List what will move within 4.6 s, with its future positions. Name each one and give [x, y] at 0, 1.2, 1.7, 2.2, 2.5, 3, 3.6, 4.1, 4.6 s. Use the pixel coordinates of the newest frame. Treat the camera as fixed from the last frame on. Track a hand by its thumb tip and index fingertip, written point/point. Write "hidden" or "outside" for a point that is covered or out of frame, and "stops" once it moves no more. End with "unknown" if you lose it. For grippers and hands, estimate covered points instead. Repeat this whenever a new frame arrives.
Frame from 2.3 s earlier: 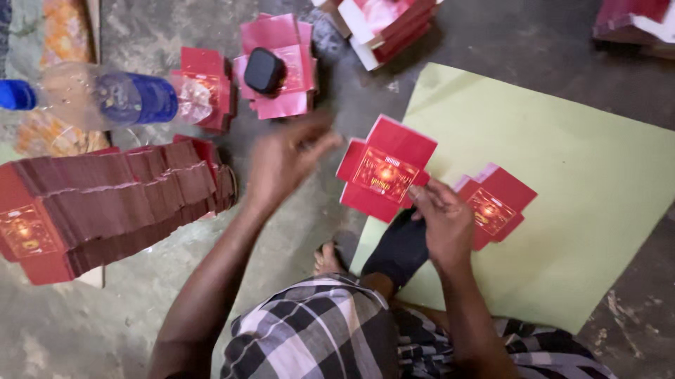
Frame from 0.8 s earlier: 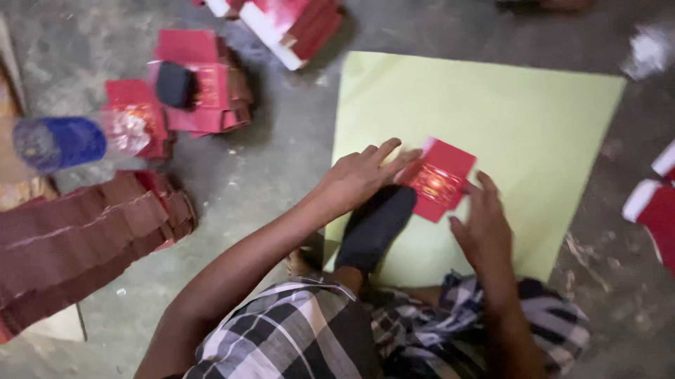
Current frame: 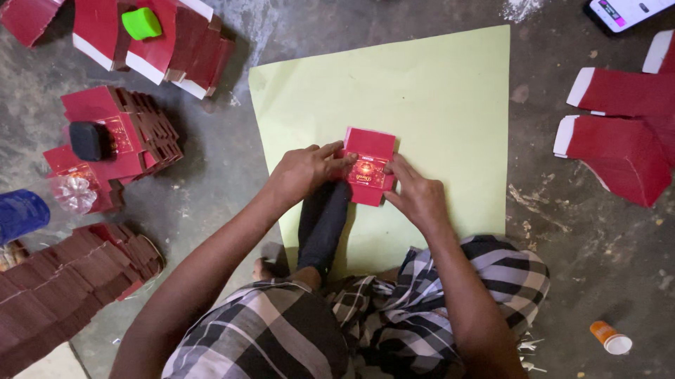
left hand: [337, 174]/[353, 157] [352, 184]/[355, 173] [353, 197]/[362, 178] [342, 173]/[339, 142] [343, 174]/[328, 131] [326, 176]/[318, 144] [331, 165]/[324, 133] [333, 164]/[333, 142] [333, 162]/[334, 141]
right hand: [385, 192]/[389, 165] [374, 196]/[370, 212] [360, 201]/[365, 217] [353, 203]/[367, 209] [359, 212]/[355, 206] stops

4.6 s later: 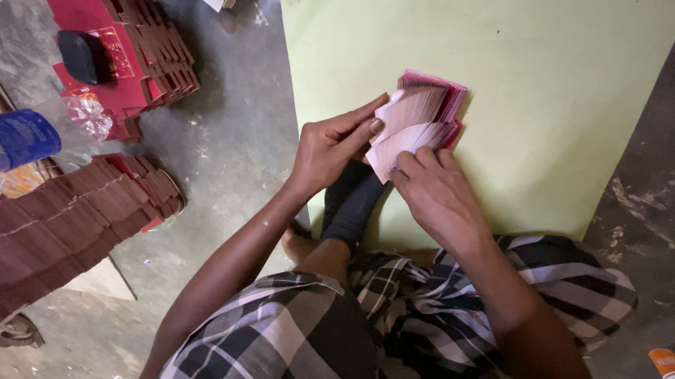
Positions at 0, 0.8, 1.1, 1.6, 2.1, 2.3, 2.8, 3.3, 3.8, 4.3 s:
left hand: [376, 126]/[380, 96] [383, 118]/[388, 91] [386, 114]/[391, 87] [388, 114]/[396, 87] [395, 107]/[399, 73] [396, 109]/[403, 77] [405, 105]/[411, 68] [398, 109]/[403, 82] [414, 108]/[415, 74] [411, 107]/[417, 82]
right hand: [405, 188]/[399, 179] [403, 186]/[397, 179] [402, 188]/[398, 181] [402, 187]/[398, 182] [400, 188]/[397, 183] [398, 187]/[397, 182] [397, 188]/[396, 183] [397, 188]/[396, 183] [396, 186]/[394, 183] [390, 182]/[388, 174]

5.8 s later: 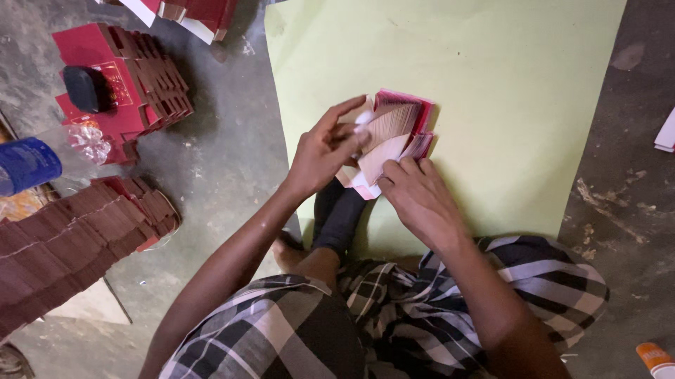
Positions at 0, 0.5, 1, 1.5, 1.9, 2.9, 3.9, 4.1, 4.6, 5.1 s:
thin bundle of red box blanks: hidden hidden hidden hidden hidden hidden hidden hidden [380, 154] [398, 158]
stack of red box blanks: [395, 137] [395, 138] [396, 137] [395, 137] [395, 137] [398, 139] [399, 140] [398, 140] [413, 140] [406, 146]
left hand: [364, 138]/[361, 99] [365, 146]/[356, 96] [369, 139]/[370, 109] [369, 134]/[373, 105] [374, 132]/[379, 106] [383, 125]/[388, 99] [389, 128]/[392, 101] [391, 124]/[392, 98] [382, 145]/[378, 111] [377, 161]/[385, 136]
right hand: [393, 195]/[384, 186] [392, 195]/[384, 186] [391, 195]/[384, 187] [391, 195]/[384, 189] [389, 196]/[384, 189] [389, 197]/[385, 190] [388, 197]/[384, 191] [385, 198]/[380, 189] [433, 145]/[420, 134] [422, 170]/[427, 145]

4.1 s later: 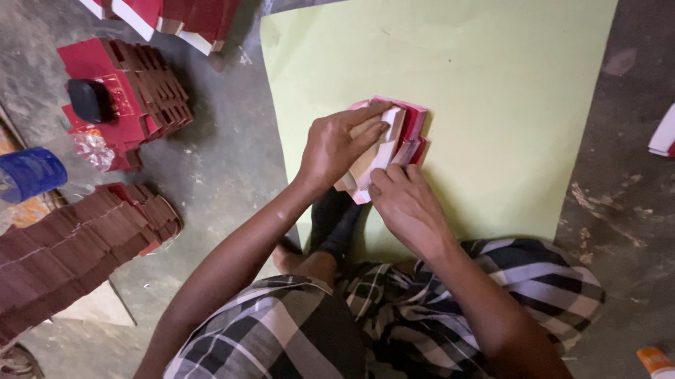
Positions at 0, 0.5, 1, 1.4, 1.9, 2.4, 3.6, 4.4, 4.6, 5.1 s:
small black case: [90, 100] [90, 100] [90, 100] [90, 100] [90, 100] [90, 100] [43, 125] [78, 131] [82, 124] [82, 124]
thin bundle of red box blanks: hidden [374, 159] [390, 165] [385, 166] [354, 201] [351, 200] [115, 124] [106, 116] stops
stack of red box blanks: [392, 143] [408, 144] [401, 150] [401, 150] [401, 150] [401, 150] [401, 150] [401, 150] [401, 150] [401, 159]
left hand: [385, 128]/[386, 102] [376, 148]/[372, 115] [371, 165]/[380, 140] [347, 174]/[350, 156] [320, 205]/[351, 178] [324, 180]/[326, 171] [85, 132]/[17, 120] [134, 137]/[81, 125] [297, 159]/[292, 153] [355, 164]/[375, 137]
right hand: [380, 201]/[375, 192] [427, 148]/[415, 138] [415, 174]/[421, 149] [406, 188]/[407, 161] [383, 226]/[388, 191] [385, 223]/[386, 194] [175, 110]/[181, 101] [356, 163]/[375, 132] [413, 196]/[453, 167] [424, 187]/[437, 150]

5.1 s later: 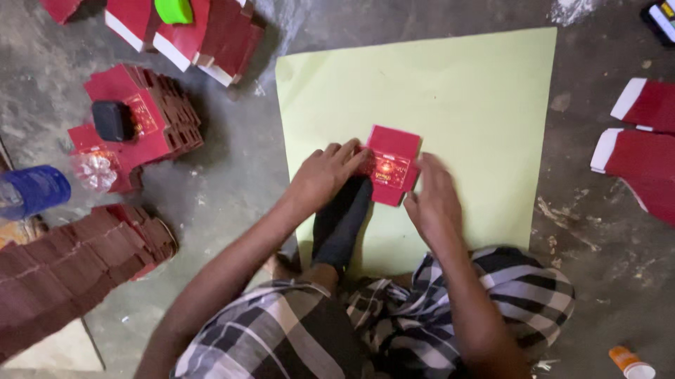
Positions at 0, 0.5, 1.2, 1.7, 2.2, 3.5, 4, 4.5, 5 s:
left hand: [349, 170]/[367, 146] [353, 166]/[374, 151] [358, 165]/[374, 151] [358, 169]/[367, 145] [374, 170]/[368, 173] [346, 146]/[352, 130] [366, 175]/[350, 129] [337, 159]/[336, 137] [347, 168]/[336, 133]
right hand: [409, 192]/[420, 158] [405, 193]/[410, 160] [403, 179]/[407, 167] [413, 191]/[408, 175] [409, 186]/[387, 214] [382, 212]/[376, 205] [381, 219]/[374, 211] [377, 211]/[371, 207] [377, 208]/[371, 203]

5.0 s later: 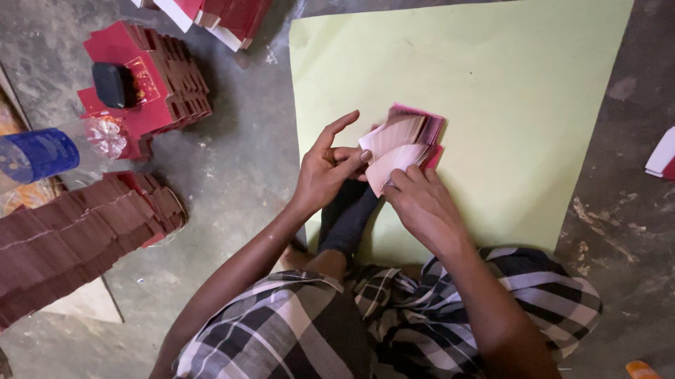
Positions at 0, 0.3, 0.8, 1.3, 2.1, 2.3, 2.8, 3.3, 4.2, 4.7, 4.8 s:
left hand: [364, 155]/[354, 114] [368, 151]/[371, 125] [369, 146]/[374, 124] [373, 142]/[377, 116] [381, 136]/[386, 113] [382, 138]/[388, 117] [389, 131]/[395, 105] [395, 132]/[400, 106] [400, 131]/[399, 107] [396, 188]/[408, 177] [393, 189]/[410, 165]
right hand: [396, 199]/[389, 193] [395, 201]/[388, 195] [394, 200]/[389, 195] [396, 201]/[388, 191] [396, 201]/[391, 196] [396, 202]/[392, 197] [395, 201]/[390, 198] [393, 202]/[391, 198] [391, 200]/[387, 197] [409, 193]/[416, 199] [410, 191]/[414, 197]

